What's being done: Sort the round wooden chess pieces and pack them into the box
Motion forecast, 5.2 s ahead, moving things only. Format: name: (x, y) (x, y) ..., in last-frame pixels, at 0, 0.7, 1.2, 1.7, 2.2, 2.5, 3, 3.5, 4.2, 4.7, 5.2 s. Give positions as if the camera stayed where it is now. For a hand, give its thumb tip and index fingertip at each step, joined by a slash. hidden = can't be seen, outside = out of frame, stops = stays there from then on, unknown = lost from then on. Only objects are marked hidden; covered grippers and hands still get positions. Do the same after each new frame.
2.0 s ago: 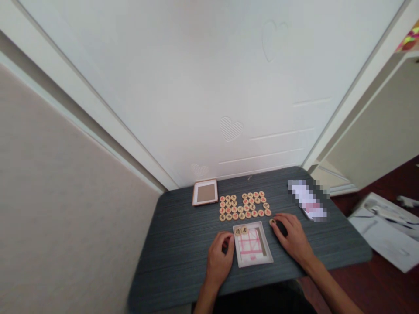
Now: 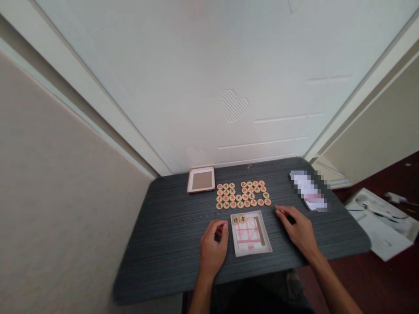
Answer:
round wooden chess piece with black character: (277, 212) (277, 215) (263, 215) (255, 208) (250, 203) (248, 200) (255, 216) (249, 222) (248, 220) stops
left hand: (226, 226)/(228, 226) (227, 227)/(229, 227) (227, 227)/(229, 225) (248, 213)/(248, 208) (246, 197)/(249, 200) (244, 202)/(247, 204) (241, 215)/(246, 215) (239, 215)/(246, 216) (241, 215)/(245, 217) (243, 221)/(245, 216) (243, 224)/(246, 216)
right hand: (279, 214)/(277, 209) (279, 215)/(276, 209) (267, 222)/(263, 208) (257, 215)/(252, 204) (248, 205)/(243, 197) (250, 206)/(244, 195) (259, 222)/(255, 217) (252, 228)/(250, 224) (252, 226)/(249, 224) stops

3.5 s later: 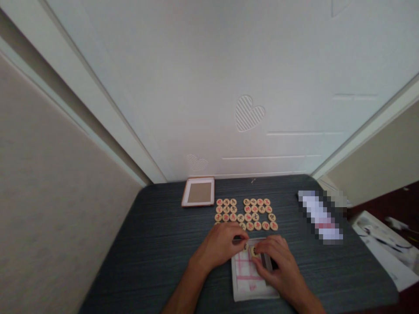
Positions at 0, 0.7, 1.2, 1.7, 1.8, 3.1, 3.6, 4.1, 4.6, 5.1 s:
left hand: (242, 242)/(251, 245) (245, 242)/(250, 244) (248, 250)/(250, 243) (246, 254)/(251, 243) (246, 254)/(250, 243) (240, 252)/(251, 243) (241, 251)/(251, 243) (242, 253)/(251, 242) (244, 235)/(249, 234) (246, 224)/(247, 224)
right hand: (257, 259)/(256, 254) (257, 257)/(253, 254) (258, 253)/(252, 251) (258, 253)/(252, 251) (258, 254)/(252, 251) (258, 253)/(252, 250) (258, 253)/(252, 249) (261, 254)/(255, 249) (284, 247)/(279, 242) (283, 245)/(278, 243)

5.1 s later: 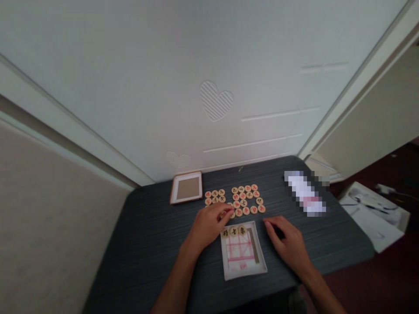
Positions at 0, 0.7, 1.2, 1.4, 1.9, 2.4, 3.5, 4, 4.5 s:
round wooden chess piece with black character: (221, 192) (221, 192) (221, 192) (221, 192) (221, 192) (221, 192) (221, 192) (224, 187) (223, 183)
left hand: (231, 212)/(234, 211) (244, 203)/(245, 205) (244, 202)/(244, 205) (246, 203)/(245, 205) (221, 194)/(222, 194) (209, 204)/(210, 202) (219, 191)/(220, 191) (225, 185)/(223, 185) (225, 185)/(224, 183)

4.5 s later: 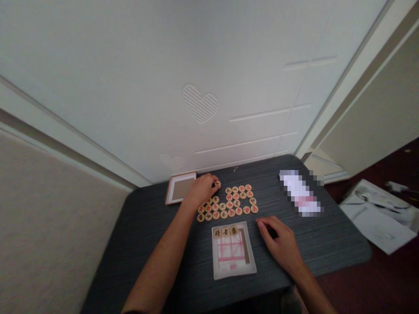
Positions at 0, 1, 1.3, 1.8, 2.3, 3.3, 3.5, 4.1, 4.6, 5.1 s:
round wooden chess piece with black character: (217, 184) (242, 225) (243, 235) (255, 228) (256, 225) (252, 223) (253, 223) (245, 233) (241, 237) (243, 236)
left hand: (219, 186)/(218, 184) (242, 228)/(244, 221) (245, 239)/(248, 231) (214, 237)/(214, 225) (217, 249)/(220, 243) stops
right hand: (261, 225)/(256, 225) (263, 225)/(258, 225) (250, 240)/(247, 234) (259, 227)/(251, 223) (255, 227)/(252, 219) (257, 226)/(250, 217) (258, 225)/(251, 218) (248, 234)/(245, 230) (243, 241)/(239, 240) (247, 241)/(241, 236)

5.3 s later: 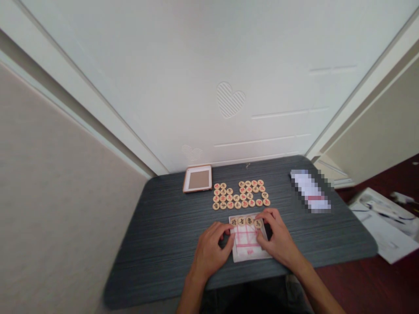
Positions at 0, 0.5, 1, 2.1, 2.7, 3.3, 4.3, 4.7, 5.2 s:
left hand: (231, 236)/(235, 231) (232, 235)/(234, 231) (232, 235)/(235, 232) (232, 236)/(235, 234) (233, 236)/(235, 232) (233, 236)/(236, 232) (233, 235)/(235, 232) (233, 235)/(235, 231) (231, 225)/(233, 222)
right hand: (262, 232)/(256, 220) (261, 232)/(252, 214) (260, 228)/(252, 214) (254, 227)/(251, 214) (255, 227)/(252, 215) (255, 227)/(251, 215) (259, 225)/(252, 215) (259, 224)/(252, 215) (267, 220)/(261, 213)

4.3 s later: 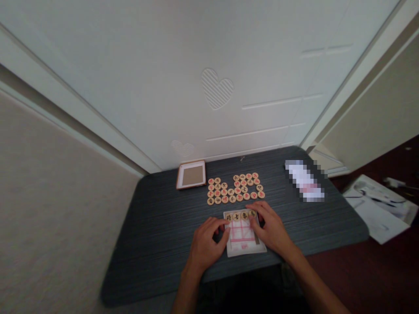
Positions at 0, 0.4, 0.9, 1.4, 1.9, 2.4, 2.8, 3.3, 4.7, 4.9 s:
round wooden chess piece with black character: (244, 189) (244, 189) (244, 189) hidden hidden hidden hidden hidden (226, 200) (226, 201)
left hand: (227, 230)/(229, 226) (227, 229)/(229, 225) (225, 220)/(228, 216) (245, 189)/(246, 189) (246, 188)/(243, 190) (247, 188)/(244, 190) (249, 188)/(244, 189) (250, 189)/(244, 187) (229, 201)/(226, 200) (227, 199)/(225, 199)
right hand: (253, 218)/(246, 209) (254, 217)/(246, 209) (261, 212)/(255, 206) stops

